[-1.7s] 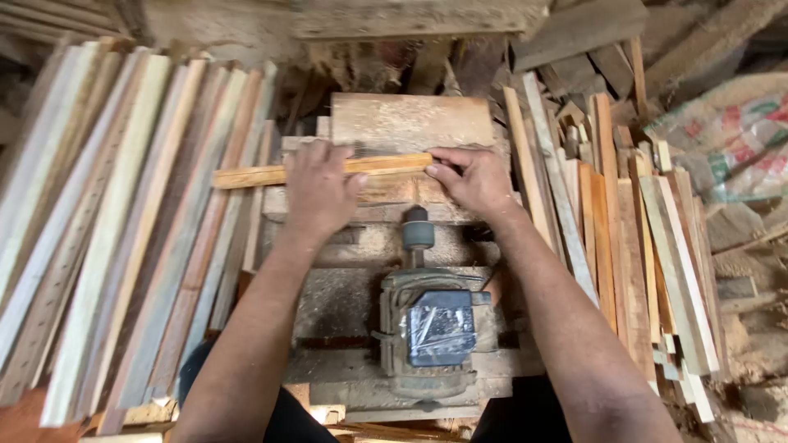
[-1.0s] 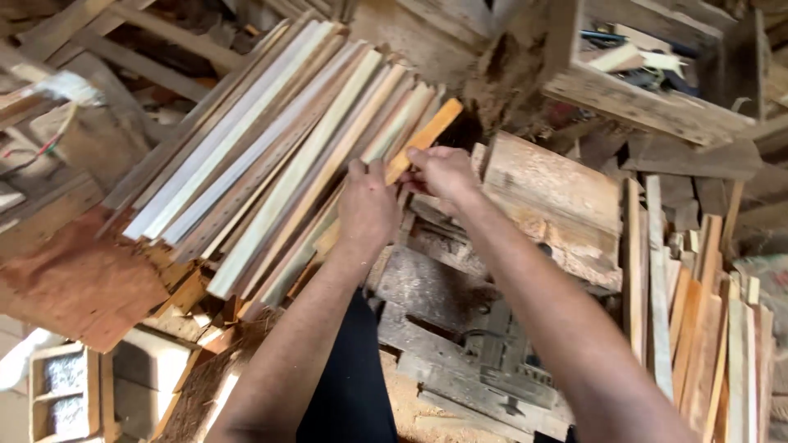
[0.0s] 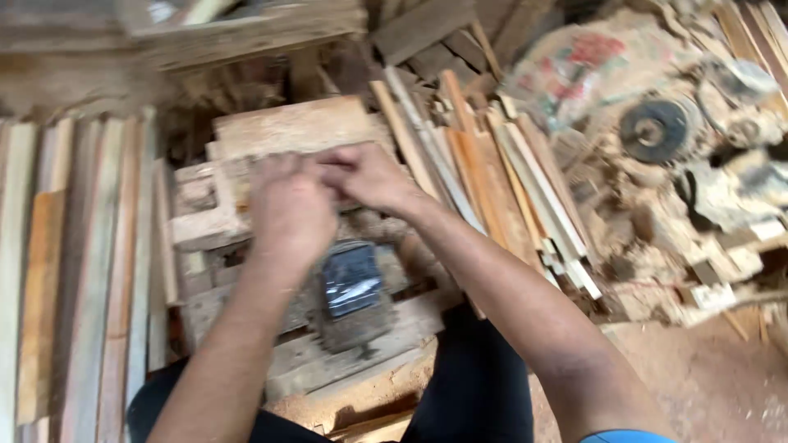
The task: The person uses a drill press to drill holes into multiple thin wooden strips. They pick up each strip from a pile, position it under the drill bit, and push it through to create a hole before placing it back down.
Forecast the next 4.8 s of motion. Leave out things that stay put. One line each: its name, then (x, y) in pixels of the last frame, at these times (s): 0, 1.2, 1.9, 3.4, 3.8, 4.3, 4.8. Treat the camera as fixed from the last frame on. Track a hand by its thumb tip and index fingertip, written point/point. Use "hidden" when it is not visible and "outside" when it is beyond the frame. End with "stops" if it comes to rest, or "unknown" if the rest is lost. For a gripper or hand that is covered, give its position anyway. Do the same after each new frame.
weathered grey-green wooden strip: hidden (492, 178) (335, 155) (341, 155) (343, 154) (357, 148) (366, 148)
left hand: (327, 194)/(317, 174) (469, 160)/(464, 141) (270, 182)/(271, 166) (269, 176)/(270, 159) (275, 177)/(274, 163) (283, 175)/(288, 161) (295, 176)/(301, 161)
right hand: (313, 172)/(307, 158) (490, 171)/(485, 186) (350, 164)/(343, 144) (341, 161)/(343, 143) (339, 163)/(341, 145) (322, 165)/(330, 148) (329, 161)/(341, 148)

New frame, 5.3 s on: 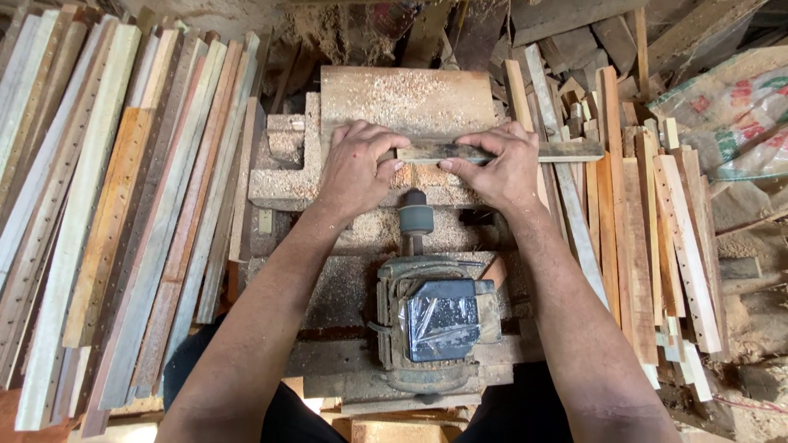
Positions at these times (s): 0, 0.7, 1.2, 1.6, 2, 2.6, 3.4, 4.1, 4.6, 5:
weathered grey-green wooden strip: (492, 153) (475, 148) (469, 150) (455, 149) (454, 153) (436, 147) (421, 145) (422, 150) (417, 147) (413, 149)
left hand: (395, 160)/(405, 145) (387, 155)/(393, 140) (384, 157)/(389, 144) (364, 158)/(373, 142) (367, 162)/(374, 147) (367, 158)/(373, 142) (376, 155)/(378, 137) (376, 163)/(375, 147) (380, 153)/(380, 142) (382, 159)/(381, 147)

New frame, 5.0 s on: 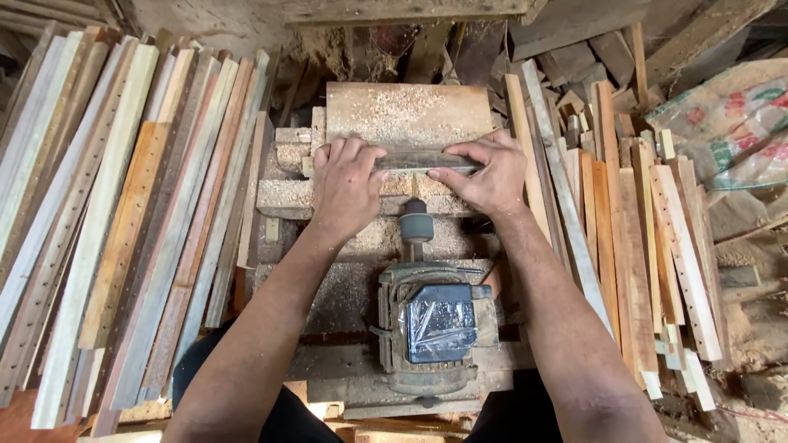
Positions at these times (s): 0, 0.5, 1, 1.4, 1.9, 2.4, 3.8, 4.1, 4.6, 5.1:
weathered grey-green wooden strip: (414, 160) (397, 155) (396, 160) (384, 156) (378, 160) (362, 155) (337, 159) (337, 164) (316, 159) (316, 165)
right hand: (434, 171)/(449, 154) (435, 166)/(446, 150) (433, 171)/(448, 154) (433, 164)/(445, 147) (427, 172)/(440, 152) (433, 163)/(441, 144) (430, 169)/(434, 151) (431, 177)/(436, 157) (424, 172)/(424, 152) (427, 174)/(428, 155)

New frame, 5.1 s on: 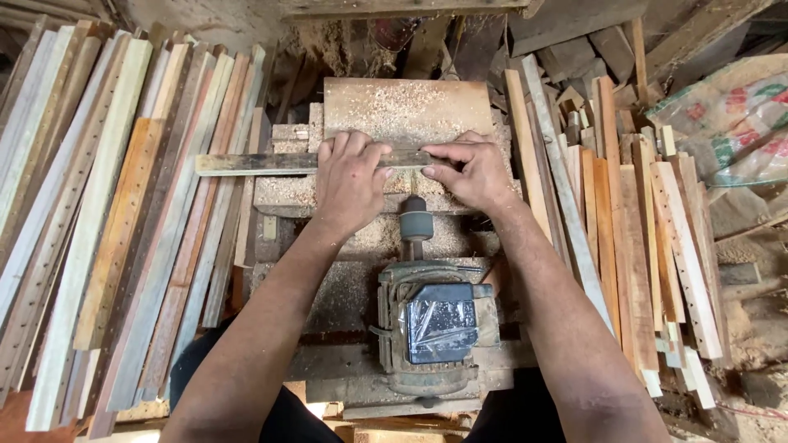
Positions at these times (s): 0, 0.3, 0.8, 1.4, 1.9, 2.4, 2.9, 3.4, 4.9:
weathered grey-green wooden strip: (314, 162) (316, 162) (372, 142) (385, 145) (269, 176) (155, 228) (161, 215) stops
whitish strip with a row of holes: (688, 260) (688, 260) (688, 260) (688, 260) (688, 260) (688, 260) (688, 260) (688, 260) (638, 256)
left hand: (388, 166)/(387, 154) (388, 169)/(386, 152) (325, 162)/(312, 139) (336, 174)/(331, 153) (246, 252)/(223, 236) (148, 275)/(121, 272) (295, 203)/(277, 177) (614, 252)/(622, 221) (671, 308)/(656, 282)
right hand: (426, 171)/(427, 152) (427, 170)/(428, 147) (470, 124)/(471, 148) (496, 111)/(490, 144) (217, 168)/(291, 180) (112, 245)/(154, 233) (310, 182)/(310, 185) (626, 230)/(628, 226) (688, 257)/(674, 271)

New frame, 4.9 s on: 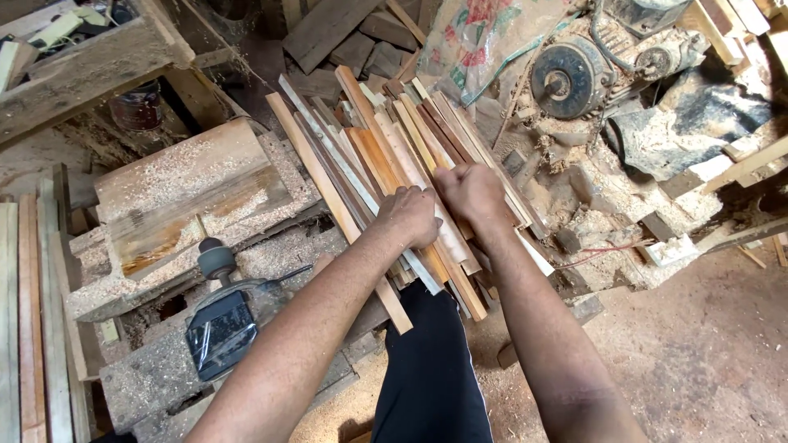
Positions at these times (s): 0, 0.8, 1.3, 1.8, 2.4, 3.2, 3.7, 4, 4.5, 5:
pale pinkish wooden strip: (441, 172) (441, 165) (427, 163) (327, 196) (213, 190) (241, 178) (244, 178) (241, 180) (232, 185) (229, 188)
left hand: (439, 221)/(431, 205) (438, 198)/(427, 181) (422, 198)/(415, 192) (280, 187)/(277, 177) (144, 229)/(138, 217) (170, 222)/(173, 212) (173, 221)/(179, 215) (173, 222)/(177, 217) (158, 227)/(161, 218) (165, 227)/(168, 220)
right hand: (438, 176)/(443, 190) (451, 162)/(439, 172) (433, 155)/(422, 177) (320, 187)/(327, 201) (240, 192)/(217, 178) (202, 207)/(207, 191) (203, 206)/(209, 192) (205, 208)/(211, 193) (202, 204)/(208, 191) (194, 210)/(202, 197)

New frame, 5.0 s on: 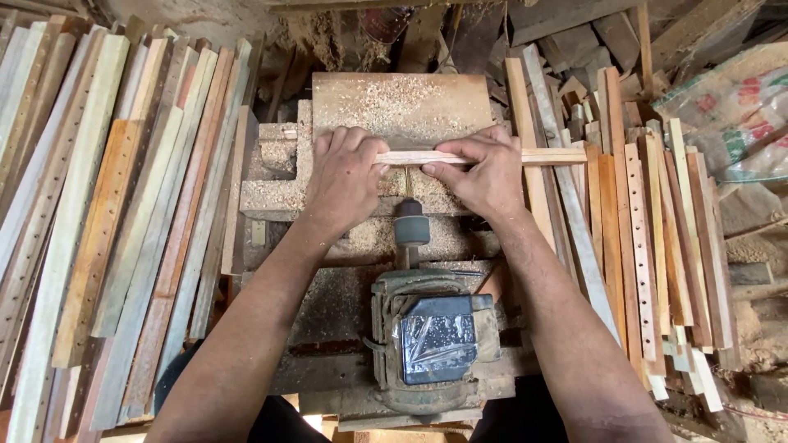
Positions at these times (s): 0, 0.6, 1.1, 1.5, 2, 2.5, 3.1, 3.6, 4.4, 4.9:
pale pinkish wooden strip: (473, 158) (459, 154) (457, 156) (455, 160) (437, 157) (437, 159) (421, 154) (421, 156) (405, 154) (403, 158)

